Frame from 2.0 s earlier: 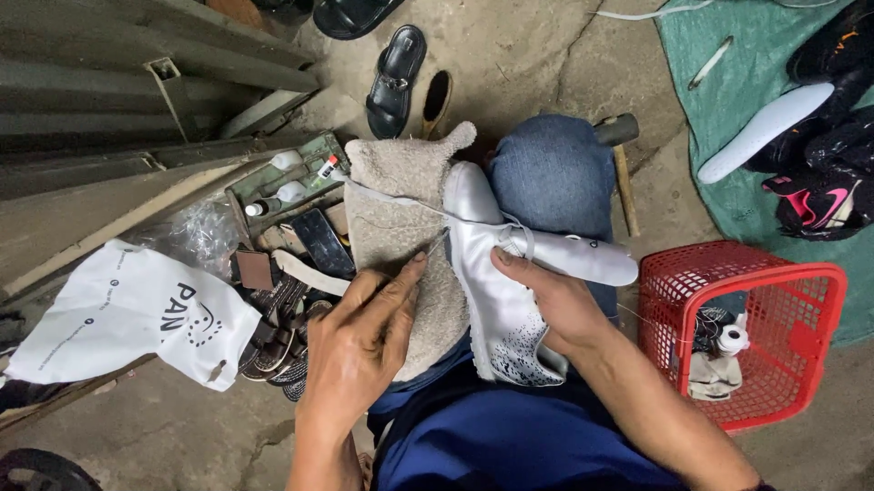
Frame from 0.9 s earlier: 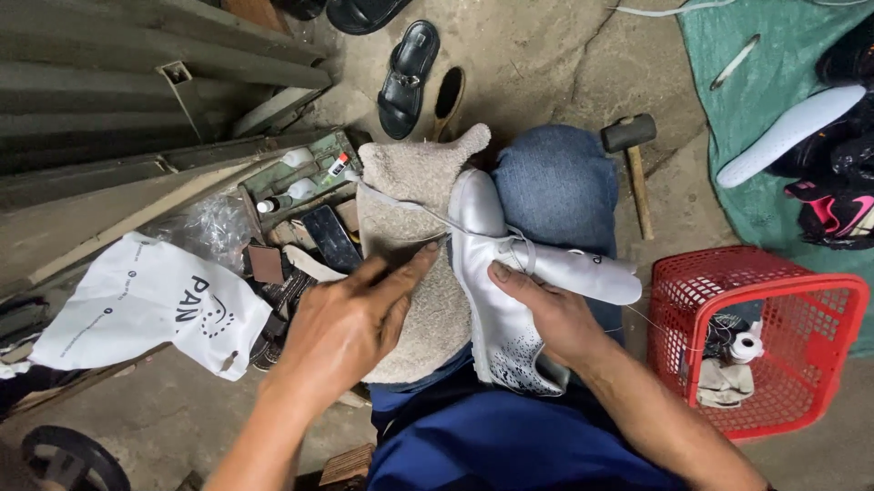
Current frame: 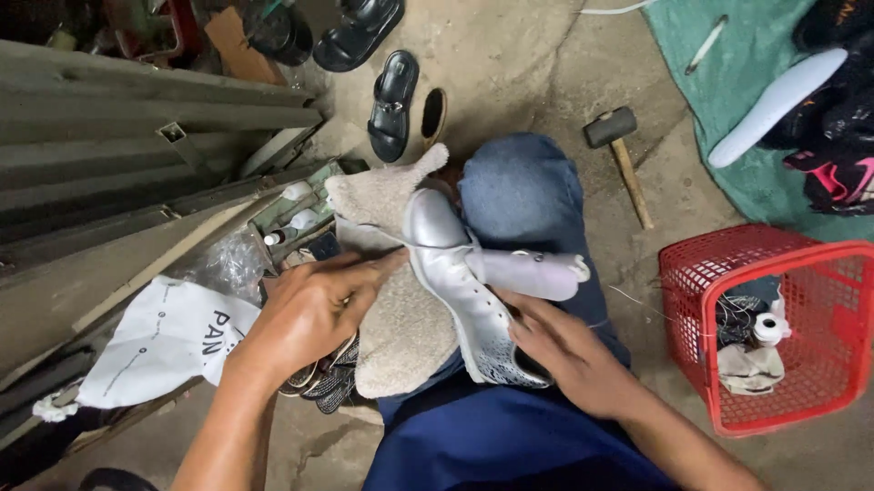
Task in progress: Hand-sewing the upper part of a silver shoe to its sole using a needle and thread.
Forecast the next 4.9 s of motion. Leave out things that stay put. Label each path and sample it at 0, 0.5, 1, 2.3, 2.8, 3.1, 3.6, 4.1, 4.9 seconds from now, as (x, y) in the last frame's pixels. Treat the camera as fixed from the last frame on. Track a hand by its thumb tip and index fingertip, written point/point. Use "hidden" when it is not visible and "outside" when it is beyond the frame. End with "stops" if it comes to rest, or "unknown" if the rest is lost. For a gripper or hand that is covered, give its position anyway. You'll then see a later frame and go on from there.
silver sneaker: (462, 289) (464, 319) (457, 337) (472, 256) (473, 270) (474, 280) (475, 300) (477, 298) (480, 294)
sewing awl: (396, 256) (382, 274) (381, 284) (384, 254) (371, 274) (364, 285) (353, 301) (339, 318) (403, 295)
white sewing thread: (634, 300) (537, 335) (551, 364) hidden hidden (374, 248) (547, 337) (396, 276) (410, 254)
left hand: (381, 289)/(406, 258) (364, 310)/(388, 280) (384, 302)/(390, 279) (372, 267)/(400, 258) (387, 269)/(400, 270) (393, 260)/(332, 284) (380, 310)/(357, 301) (368, 301)/(361, 293) (417, 289)/(417, 276)
right hand: (514, 328)/(492, 305) (549, 354)/(550, 329) (594, 380)/(580, 387) (433, 259)/(447, 245) unknown

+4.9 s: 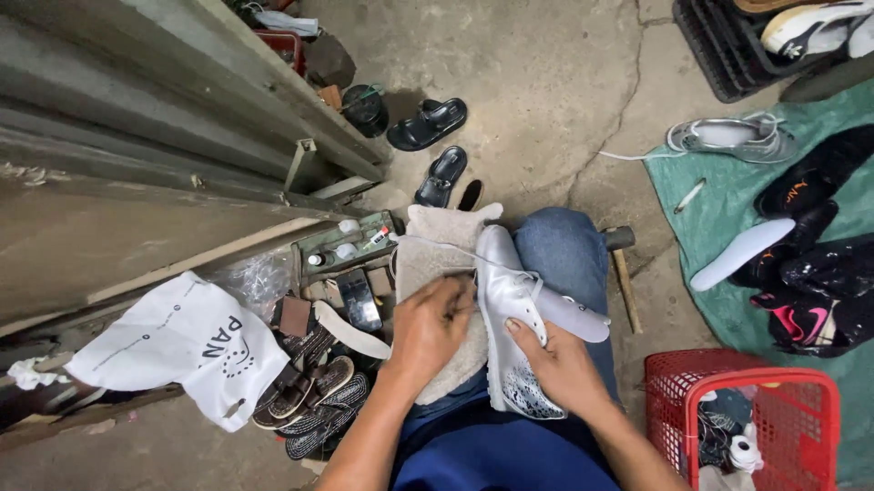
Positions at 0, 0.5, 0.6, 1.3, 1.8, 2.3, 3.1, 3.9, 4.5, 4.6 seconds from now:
sewing awl: (455, 303) (451, 375) (445, 369) (462, 311) (442, 284) (459, 305) (371, 300) (461, 318) (450, 331) (444, 333)
white sewing thread: (464, 273) (465, 321) (467, 317) (586, 384) (464, 266) (467, 274) (571, 351) (550, 340) (469, 300) (472, 284)
left hand: (468, 299)/(470, 289) (471, 355)/(457, 380) (471, 355)/(451, 374) (467, 302)/(466, 277) (443, 274)/(447, 249) (455, 291)/(461, 268) (395, 297)/(396, 279) (465, 296)/(473, 289) (464, 317)/(460, 299) (456, 328)/(460, 307)
right hand: (513, 325)/(507, 333) (506, 321)/(499, 322) (510, 324)/(505, 338) (631, 433)/(660, 451) (574, 376)/(566, 345) (547, 367)/(547, 362) (600, 393)/(610, 411) (552, 368)/(540, 351) (556, 347)/(542, 325) (530, 330)/(531, 316)

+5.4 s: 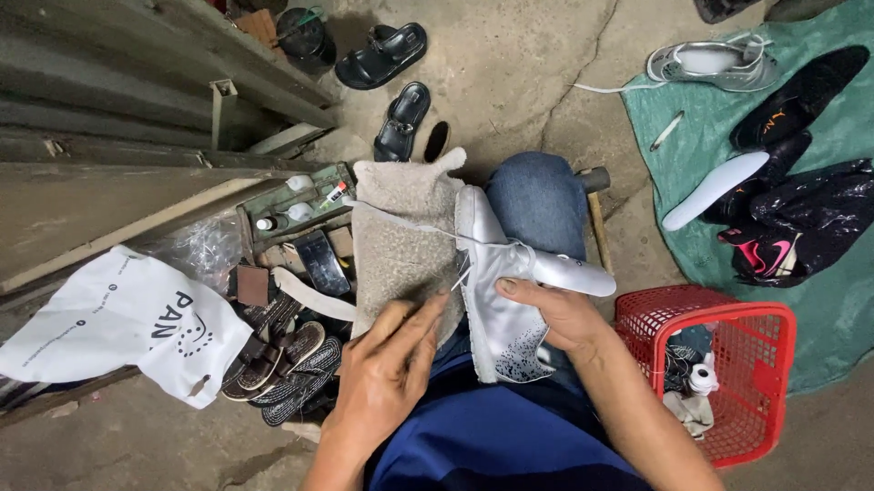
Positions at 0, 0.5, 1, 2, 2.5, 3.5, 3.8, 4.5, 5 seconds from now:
silver sneaker: (500, 291) (499, 288) (492, 292) (485, 285) (480, 294) (474, 285) (467, 278) (457, 268) (445, 267)
sewing awl: (452, 286) (450, 276) (437, 250) (427, 243) (418, 257) (408, 251) (413, 245) (417, 241) (272, 288)
white sewing thread: (460, 259) hidden hidden hidden (569, 316) hidden hidden hidden (358, 265)
left hand: (432, 329)/(444, 295) (428, 319)/(440, 283) (401, 293)/(433, 273) (414, 260)/(426, 240) (406, 276)/(416, 256) (403, 266)/(421, 247) (413, 254)/(422, 258) (403, 258)/(423, 242) (325, 284)/(265, 277)
right hand: (502, 287)/(485, 285) (499, 286)/(483, 282) (479, 278)/(480, 278) (509, 315)/(495, 279) (556, 335)/(561, 307) (475, 314)/(470, 294) unknown

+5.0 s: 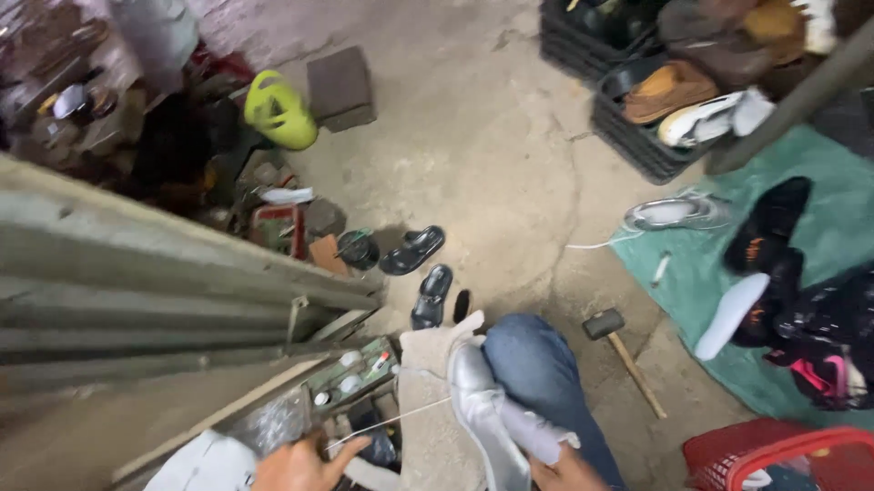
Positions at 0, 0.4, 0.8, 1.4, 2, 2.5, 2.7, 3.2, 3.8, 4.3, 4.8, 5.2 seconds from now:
silver sneaker: (488, 420) (513, 419) (501, 429) (512, 444) (522, 457) (518, 443) (521, 445) (521, 445) (510, 437) (505, 442) (510, 441) (512, 439)
sewing awl: (328, 446) (448, 409) (389, 436) (444, 426) (412, 461) outside (397, 470) (451, 430) (463, 434) (455, 443) (463, 421) (455, 414)
white sewing thread: (396, 417) (459, 392) (459, 397) (458, 403) (446, 416) (436, 427) (443, 415) (585, 457) (469, 408) (460, 410) (464, 394) (465, 399)
left hand: (370, 439)/(323, 437) (454, 417)/(459, 402) (414, 412)/(420, 427) (453, 429)/(452, 410) outside (400, 468)/outside (408, 443)/(399, 480) (462, 420)/(459, 421) (463, 416)/(459, 430) (455, 422)/(449, 443) (459, 414)/(462, 397) (463, 422)/(462, 399)
right hand: (528, 449)/(527, 431) (536, 465)/(525, 453) (519, 471)/(513, 425) (513, 459)/(514, 459) (519, 461)/(537, 479) (561, 453)/(578, 482) (594, 469)/outside (631, 484)/(625, 464) (507, 432)/(525, 419) (508, 440)/(503, 422) (515, 437)/(506, 424) (515, 433)/(526, 407)

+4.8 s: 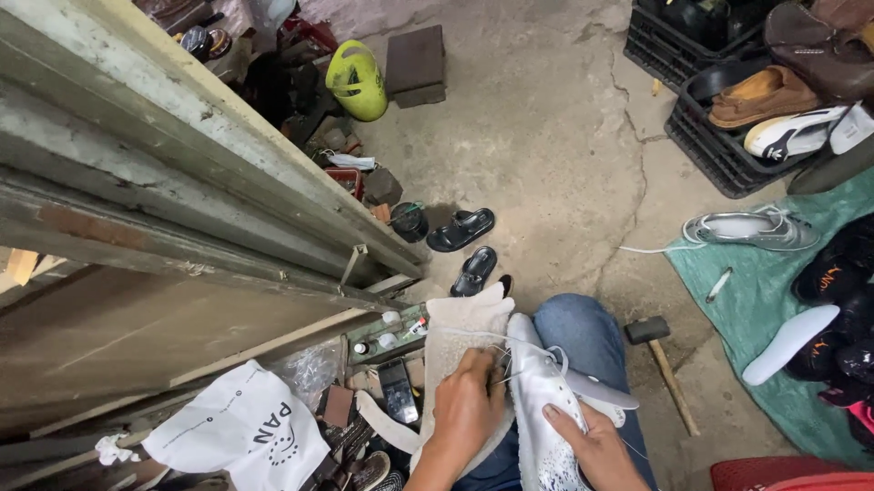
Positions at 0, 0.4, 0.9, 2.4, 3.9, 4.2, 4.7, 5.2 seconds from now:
sewing awl: (497, 382) (490, 375) (494, 383) (445, 384) (455, 372) (456, 370) (481, 377) (488, 397)
white sewing thread: (501, 357) (501, 362) (502, 364) hidden (587, 433) (583, 454) (619, 430) (586, 452)
left hand: (494, 375)/(498, 361) (497, 383)/(498, 363) (496, 390)/(502, 380) (468, 375)/(463, 395) (474, 366)/(465, 384) (476, 362)/(464, 381) (496, 374)/(489, 376) (500, 382)/(496, 380)
right hand: (548, 403)/(538, 394) (548, 400)/(559, 382) (549, 413)/(543, 419) (588, 446)/(605, 449) (609, 460)/(591, 443) (618, 482)/(596, 474) outside (597, 481)/(598, 478)

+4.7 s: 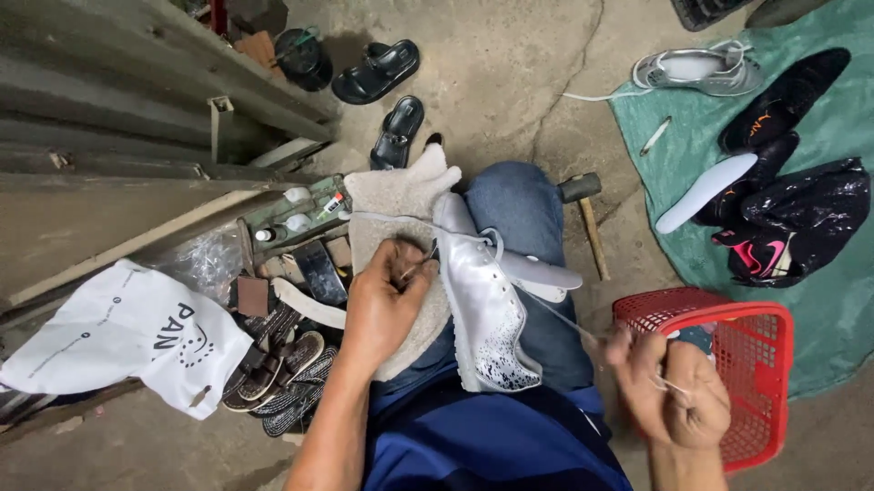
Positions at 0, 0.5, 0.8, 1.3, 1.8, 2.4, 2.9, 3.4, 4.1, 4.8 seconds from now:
silver sneaker: (482, 297) (482, 297) (482, 297) (482, 297) (479, 295) (495, 310) (491, 288) (495, 286) (487, 290) (477, 305)
sewing awl: (410, 271) (420, 292) (426, 292) (434, 290) (394, 290) (385, 286) (450, 261) (443, 258) (444, 257) (428, 267)
white sewing thread: (567, 322) (526, 339) (528, 305) (530, 339) (417, 257) (432, 247) (446, 237) stops
left hand: (428, 267)/(419, 269) (433, 274)/(428, 271) (436, 271)/(430, 270) (442, 269)/(436, 268) (415, 274)/(418, 273) (390, 287)/(394, 263) (420, 296)/(440, 268) (422, 290)/(443, 264) (401, 286)/(441, 269) (417, 284)/(432, 279)
right hand: (669, 382)/(668, 397) (533, 359)/(534, 354) (604, 358)/(580, 380) (561, 344)/(564, 376) (484, 285)/(473, 277) (496, 302)/(485, 289) (491, 281)/(480, 264) (496, 277)/(483, 260) (481, 285)/(467, 274) (491, 308)/(482, 304)

